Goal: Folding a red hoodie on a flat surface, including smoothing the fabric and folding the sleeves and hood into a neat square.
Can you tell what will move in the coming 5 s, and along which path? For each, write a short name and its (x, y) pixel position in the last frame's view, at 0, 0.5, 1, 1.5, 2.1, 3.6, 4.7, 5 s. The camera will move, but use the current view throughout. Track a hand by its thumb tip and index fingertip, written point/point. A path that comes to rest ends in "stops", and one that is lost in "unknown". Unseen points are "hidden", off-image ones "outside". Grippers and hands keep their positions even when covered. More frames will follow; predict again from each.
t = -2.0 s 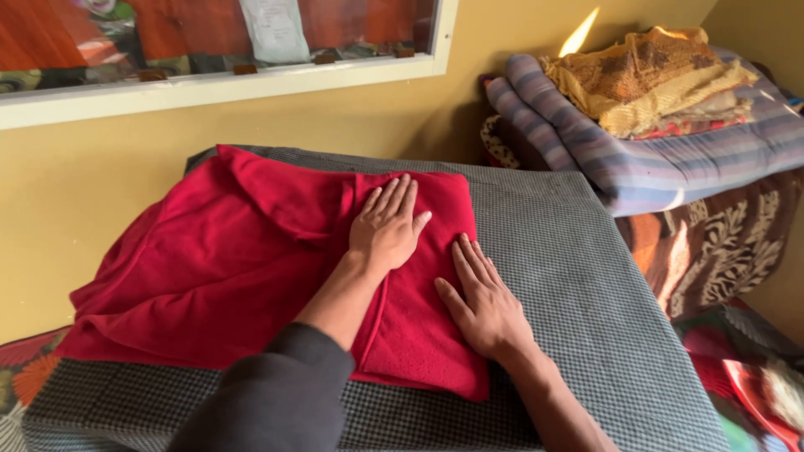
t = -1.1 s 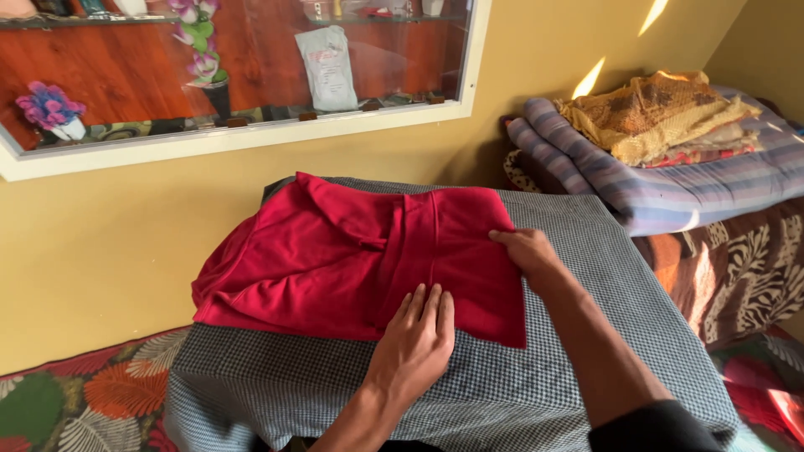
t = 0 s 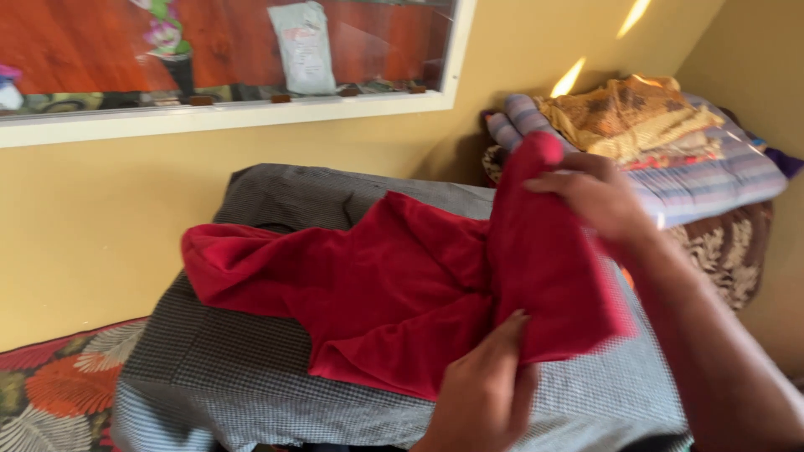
red hoodie with black drawstrings: (433, 289) (381, 291) (383, 291) (384, 266) (383, 272) (383, 272) (379, 275) (384, 267)
left hand: (530, 364)/(524, 317) (309, 359)/(323, 361) (339, 309)/(316, 281) (369, 297)/(339, 262) (444, 280)/(417, 244) (423, 229)/(411, 203) (434, 191)/(433, 187) (432, 183)/(432, 184)
right hand: (528, 183)/(530, 184) (367, 285)/(361, 255) (469, 258)/(468, 281) (462, 233)/(483, 217) (426, 246)/(430, 213) (431, 269)/(446, 242) (415, 258)/(441, 217) (422, 255)/(443, 212)

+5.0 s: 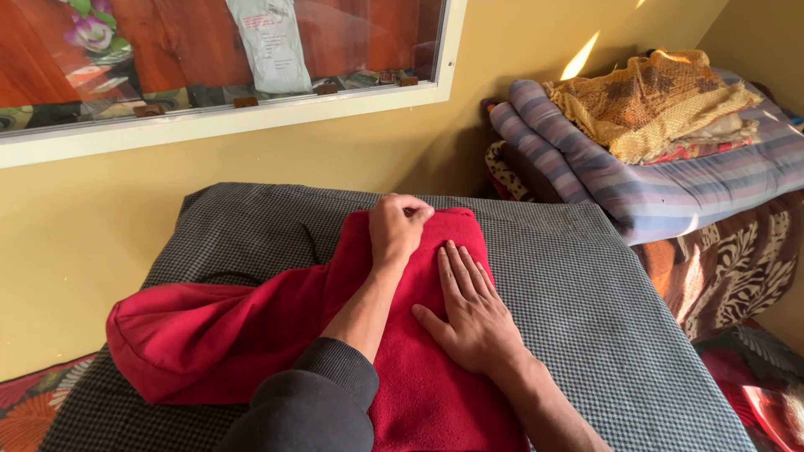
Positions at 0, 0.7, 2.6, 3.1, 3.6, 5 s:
red hoodie with black drawstrings: (371, 326) (369, 351) stops
left hand: (428, 206)/(427, 207) (395, 330)/(369, 279) (385, 342)/(360, 294) (386, 339)/(361, 292) (386, 344)/(362, 297) outside/(454, 356)
right hand: (417, 309)/(442, 250) (428, 365)/(433, 308) unknown

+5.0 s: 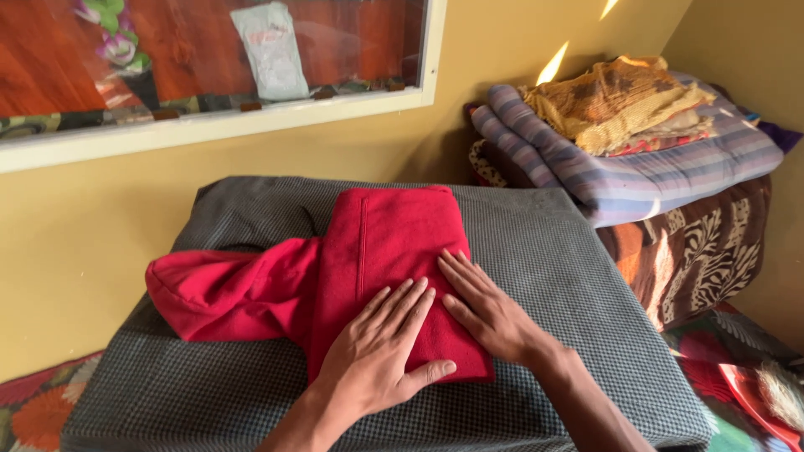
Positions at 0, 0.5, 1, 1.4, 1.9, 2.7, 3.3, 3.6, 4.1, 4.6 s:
red hoodie with black drawstrings: (358, 282) (358, 282) (358, 286) (360, 284) (502, 228) (419, 245) (430, 273) (430, 269) (430, 269) (424, 273)
left hand: (453, 368)/(430, 289) (404, 270)/(373, 234) (315, 304)/(312, 272) (240, 295)/(263, 315) (227, 302)/(253, 320) (323, 320)/(304, 271) (355, 335)/(368, 307) (427, 245)/(400, 267) (425, 245)/(406, 219) (438, 201)/(437, 207)
right hand: (448, 304)/(440, 260) (420, 263)/(428, 231) (431, 274)/(464, 248) (431, 254)/(443, 260) (533, 151)/(569, 123) (465, 310)/(447, 270) (550, 362)/(506, 316) (460, 285)/(455, 254) (443, 262)/(454, 225) (440, 272)/(451, 234)

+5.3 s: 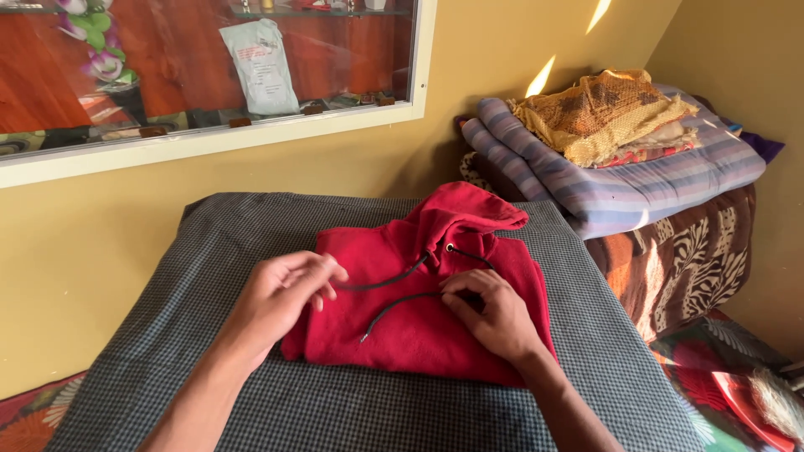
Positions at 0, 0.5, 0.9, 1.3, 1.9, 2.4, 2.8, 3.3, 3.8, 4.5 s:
left hand: (332, 261)/(343, 274) (412, 325)/(424, 313) (412, 308)/(415, 277) (433, 307)/(427, 288) (404, 267)/(397, 260) (429, 273)/(422, 262) (426, 292)/(420, 283) stops
right hand: (445, 299)/(443, 295) (439, 316)/(435, 301) (431, 333)/(433, 308) (438, 322)/(432, 291) (461, 306)/(451, 290) (437, 315)/(456, 265) (444, 296)/(448, 280) (463, 279)/(458, 269) (464, 280)/(460, 266) (495, 278)/(506, 257)

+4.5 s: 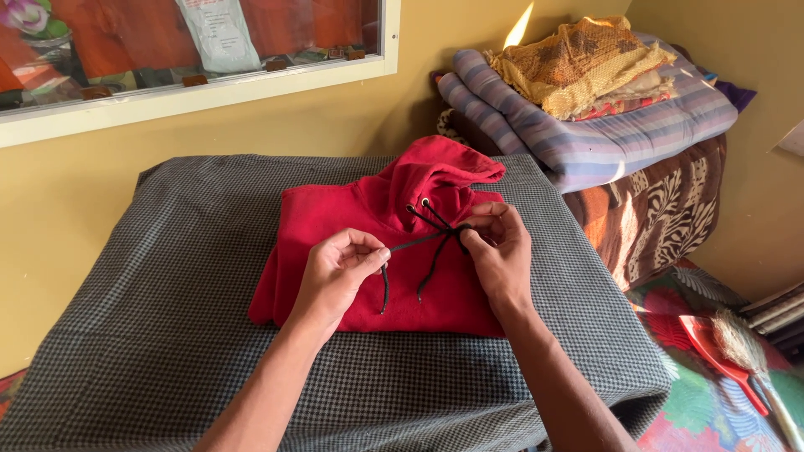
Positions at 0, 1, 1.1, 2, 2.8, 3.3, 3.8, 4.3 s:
left hand: (388, 253)/(381, 244) (370, 229)/(380, 220) (378, 217)/(389, 203) (429, 237)/(420, 224) (433, 218)/(436, 208) (436, 244)/(438, 249) (437, 244)/(432, 234) (432, 246)/(438, 239)
right hand: (464, 234)/(474, 211) (469, 216)/(478, 214) (462, 217)/(471, 216) (454, 223)/(461, 222) (458, 218)/(453, 231) (445, 231)/(437, 223) (441, 232)/(445, 235) (446, 239)/(441, 237)

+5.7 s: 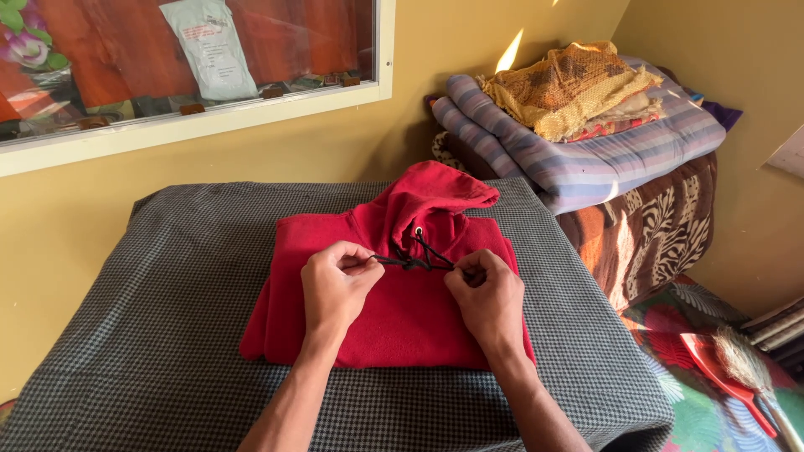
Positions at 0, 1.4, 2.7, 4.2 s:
left hand: (373, 266)/(371, 261) (406, 278)/(406, 271) (424, 235)/(423, 236) (441, 272)/(434, 255)
right hand: (454, 275)/(457, 270) (462, 266)/(464, 261) (462, 257)/(464, 254) (448, 266)/(447, 259)

